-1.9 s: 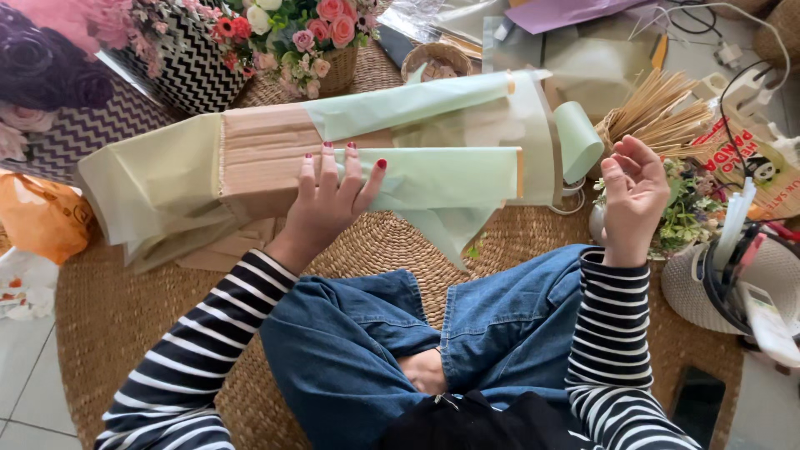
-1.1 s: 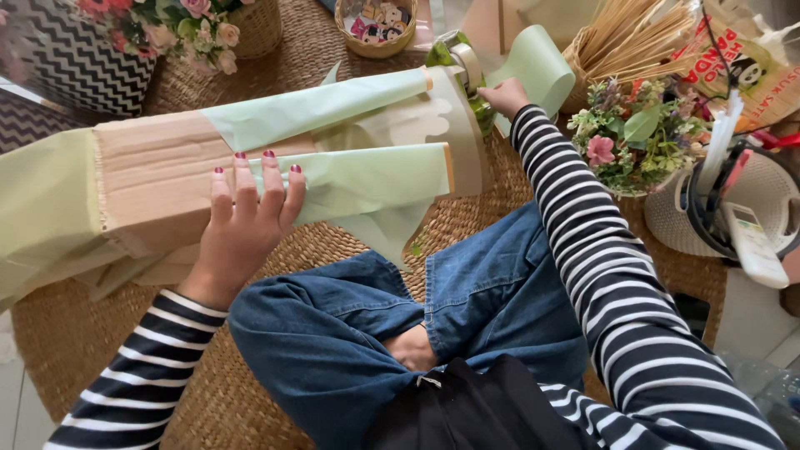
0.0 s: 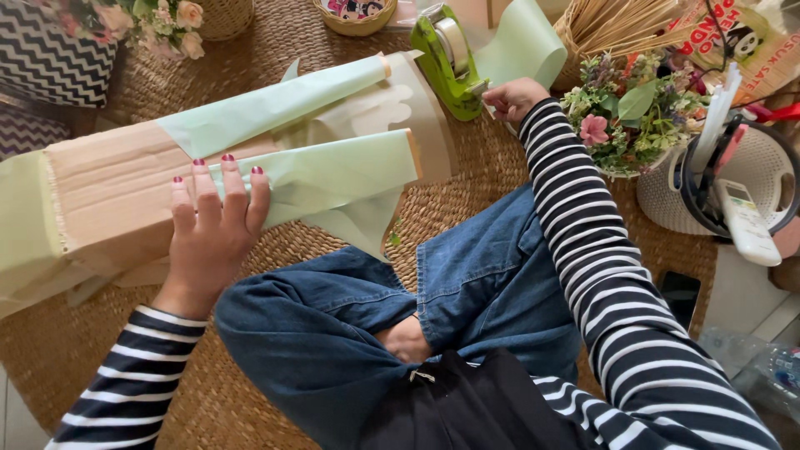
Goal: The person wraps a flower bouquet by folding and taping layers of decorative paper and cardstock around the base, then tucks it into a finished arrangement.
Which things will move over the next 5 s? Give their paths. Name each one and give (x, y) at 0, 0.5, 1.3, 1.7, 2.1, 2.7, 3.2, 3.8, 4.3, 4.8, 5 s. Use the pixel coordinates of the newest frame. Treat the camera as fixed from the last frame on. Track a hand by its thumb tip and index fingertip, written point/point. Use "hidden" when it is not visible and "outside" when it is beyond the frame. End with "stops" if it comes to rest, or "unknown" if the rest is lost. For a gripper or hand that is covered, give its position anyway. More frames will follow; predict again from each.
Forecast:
flower bouquet wrapped in mint paper and cardboard: (206, 172) (214, 169) (208, 174) (218, 172) (230, 189) (258, 243) (257, 261) (262, 264) (265, 260) stops
left hand: (252, 199)/(257, 178) (256, 193)/(264, 175) (249, 201)/(258, 180) (261, 199)/(268, 178) (288, 214)/(305, 200) (352, 289)/(374, 270) (355, 316)/(388, 317) (359, 321)/(383, 317) (359, 317)/(382, 312) (354, 312)/(373, 311) (355, 308)/(367, 306)
right hand: (473, 100)/(477, 95) (467, 91)/(476, 98) (473, 98)/(479, 96) (473, 97)/(483, 94) (457, 94)/(457, 96) (410, 238)/(358, 286) (345, 300)/(203, 281) (328, 291)/(205, 278) (335, 291)/(201, 289) (335, 293)/(215, 267) (353, 266)/(243, 258)

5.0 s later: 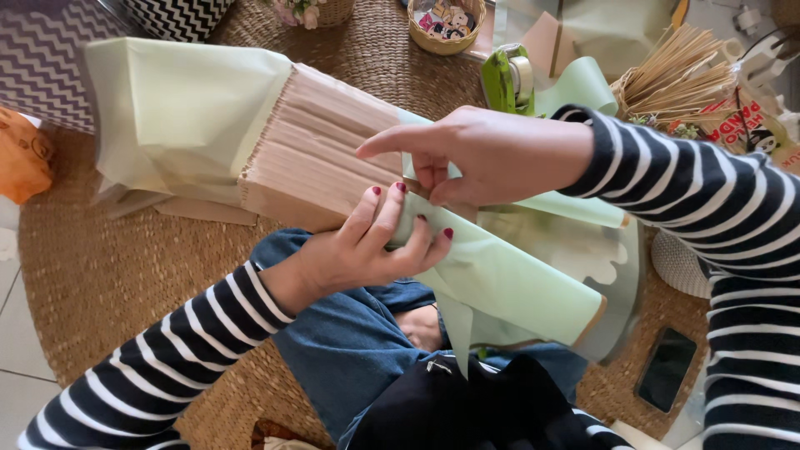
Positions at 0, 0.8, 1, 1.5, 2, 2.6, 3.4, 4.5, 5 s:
flower bouquet wrapped in mint paper and cardboard: (375, 172) (377, 170) (377, 168) (380, 179) (392, 102) (442, 112) (444, 105) (444, 118) (425, 136)
left hand: (429, 240)/(448, 233) (437, 259)/(456, 246) (437, 259)/(453, 244) (422, 256)/(444, 242) (401, 178)/(379, 144) (435, 145)/(396, 116) (407, 102)/(399, 77) (269, 118)/(245, 103) (150, 171)/(113, 159)
right hand: (443, 198)/(358, 164) (430, 200)/(412, 99) (444, 193)/(417, 96) (449, 174)/(418, 91) (537, 152)/(520, 98) (445, 185)/(459, 155) (443, 188)/(473, 148) (457, 167)/(455, 161) (452, 173)/(448, 172)

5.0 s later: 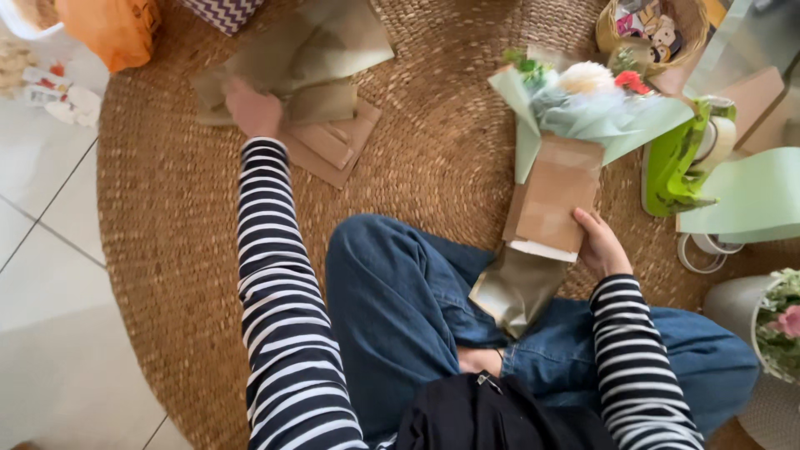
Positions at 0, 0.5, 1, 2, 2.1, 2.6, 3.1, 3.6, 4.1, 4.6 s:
flower bouquet wrapped in mint paper and cardboard: (565, 162) (657, 222) stops
large translucent gold wrapping sheet: (312, 53) (280, 90) (449, 251) (605, 227) (608, 222) (644, 214) (571, 209) (498, 195) (483, 187) (564, 215)
pointed translucent gold wrapping sheet: (294, 103) (248, 149) (417, 277) (417, 234) (403, 226) (297, 204) (272, 215) stops
left hand: (261, 90)/(228, 63) (290, 130)/(289, 132) (482, 403)/(493, 380) (389, 263)/(395, 270) (370, 253)/(373, 258) (263, 235)/(251, 233) (313, 244)/(288, 222) (475, 258)/(469, 253) (472, 260)/(462, 249) (517, 313)/(534, 301)
right hand: (575, 215)/(566, 209) (577, 224)/(586, 209) (479, 260)/(479, 238) (621, 279)/(622, 284) (630, 275)/(631, 282) (655, 261)/(660, 270) (602, 265)/(603, 263) (561, 309)/(560, 284) (550, 291)/(546, 281) (543, 302)/(540, 299)

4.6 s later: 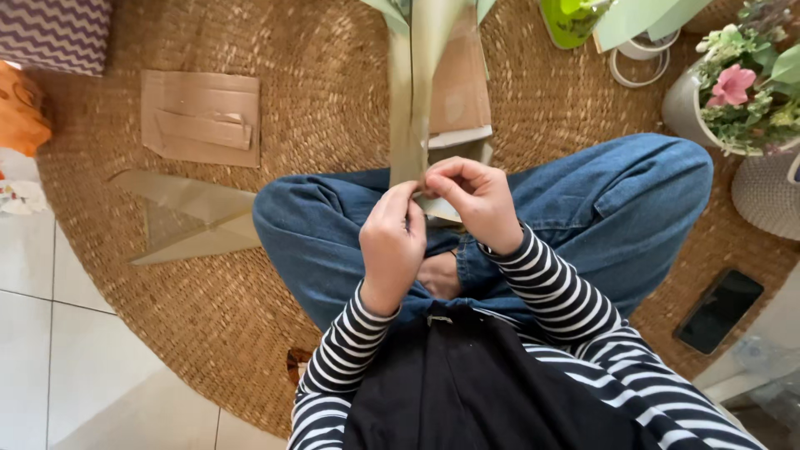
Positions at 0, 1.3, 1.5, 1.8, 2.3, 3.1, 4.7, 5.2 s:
large translucent gold wrapping sheet: (419, 94) (399, 93) (395, 96) (394, 99) (395, 103) (496, 144) (275, 112) (311, 105)
left hand: (414, 207)/(422, 189) (346, 211)/(353, 201) (346, 211)/(353, 200) (344, 216)/(350, 206) (349, 219)/(355, 207) (372, 217)/(381, 221) (313, 181)/(323, 180) (342, 180)/(353, 180)

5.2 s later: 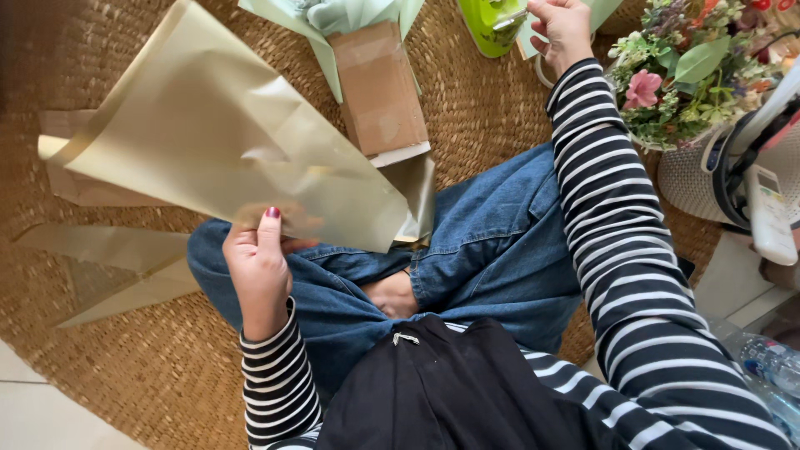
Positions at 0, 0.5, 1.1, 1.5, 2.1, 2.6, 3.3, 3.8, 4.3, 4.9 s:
large translucent gold wrapping sheet: (225, 144) (229, 145) (393, 89) (373, 105) (384, 101) (426, 132) (372, 189) (361, 174) (364, 201) (377, 259)
left hand: (273, 218)/(285, 216) (278, 212)/(295, 209) (354, 196)/(335, 163) (387, 191)/(387, 178) (388, 199)/(382, 224) (376, 221)/(371, 230) (349, 217)/(361, 197) (356, 220)/(353, 217) (377, 222)/(372, 226) (393, 295)/(384, 281)
right hand: outside (505, 41)/(495, 32) (431, 140)/(427, 95) (419, 148)/(423, 88) (387, 184)/(392, 177) (404, 162)/(410, 167) (430, 199)/(421, 201) (388, 214)/(393, 200) (397, 220)/(400, 214) (413, 273)/(419, 263)

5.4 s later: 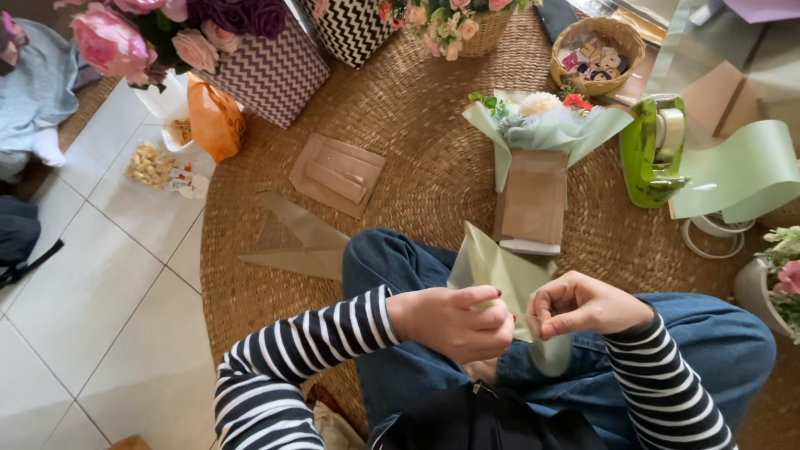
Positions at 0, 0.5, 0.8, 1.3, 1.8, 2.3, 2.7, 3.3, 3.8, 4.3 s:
large translucent gold wrapping sheet: (506, 290) (509, 257) (513, 279) (536, 270) (555, 258) (559, 256) (555, 260) (566, 263) (531, 258) (454, 185)
left hand: (501, 349)/(500, 339) (426, 287)/(436, 279) (422, 285)/(433, 281) (427, 281)/(433, 276) (429, 277)/(433, 274) (429, 278)/(433, 278) (431, 279)/(434, 279) (433, 280)/(436, 279) (415, 276)/(415, 274) (412, 238)/(411, 241)
right hand: (544, 341)/(555, 341) (721, 175)/(716, 172) (703, 180)/(693, 172) (671, 199)/(672, 200) (670, 211)/(685, 208) (664, 210)/(687, 207) (661, 208)/(680, 210) (652, 233)/(668, 235) (652, 201)/(661, 202) (637, 194)/(639, 197)

